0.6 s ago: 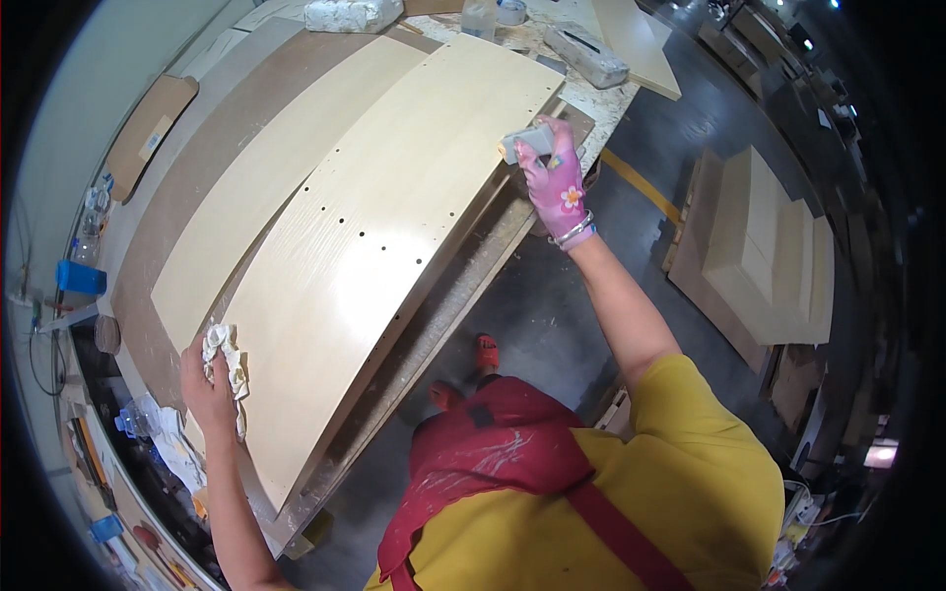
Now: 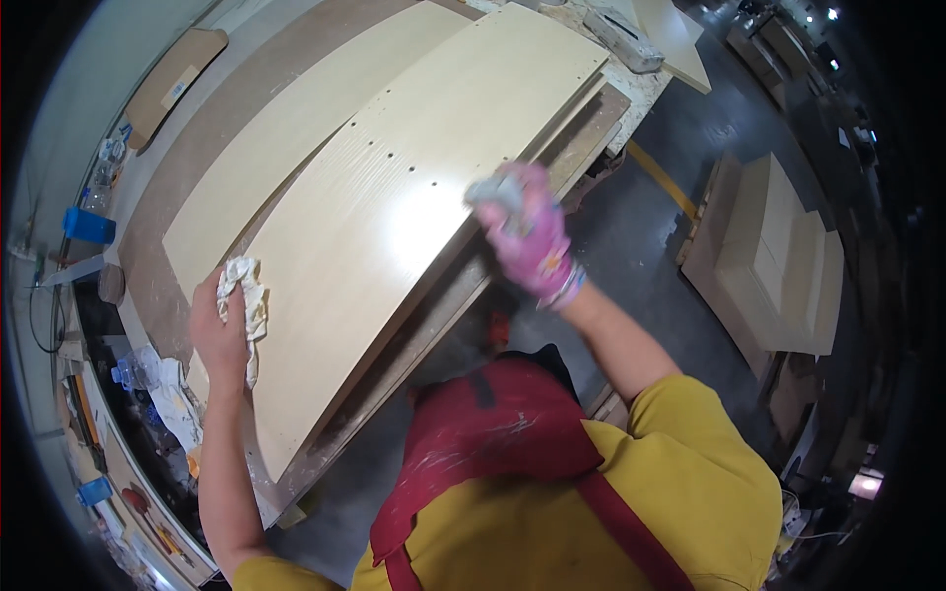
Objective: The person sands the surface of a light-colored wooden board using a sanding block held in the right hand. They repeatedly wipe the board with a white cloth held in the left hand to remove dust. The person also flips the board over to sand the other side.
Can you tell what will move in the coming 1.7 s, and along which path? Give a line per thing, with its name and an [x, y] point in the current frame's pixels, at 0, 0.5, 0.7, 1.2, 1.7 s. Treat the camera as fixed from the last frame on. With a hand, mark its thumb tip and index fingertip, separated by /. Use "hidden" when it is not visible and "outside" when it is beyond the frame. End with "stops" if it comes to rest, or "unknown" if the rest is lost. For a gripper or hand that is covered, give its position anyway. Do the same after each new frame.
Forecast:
grey sanding block: [492, 194] [391, 323] [317, 449] [331, 402] [176, 428]
crumpled white cloth: [245, 303] [256, 289] [261, 286] [258, 285] [325, 347]
left hand: [233, 289]/[222, 271] [243, 275]/[231, 255] [246, 275]/[233, 254] [246, 273]/[232, 252] [349, 307]/[330, 287]
right hand: [478, 215]/[498, 173] [378, 343]/[387, 306] [326, 463]/[302, 441] [325, 395]/[314, 369] [201, 448]/[175, 431]

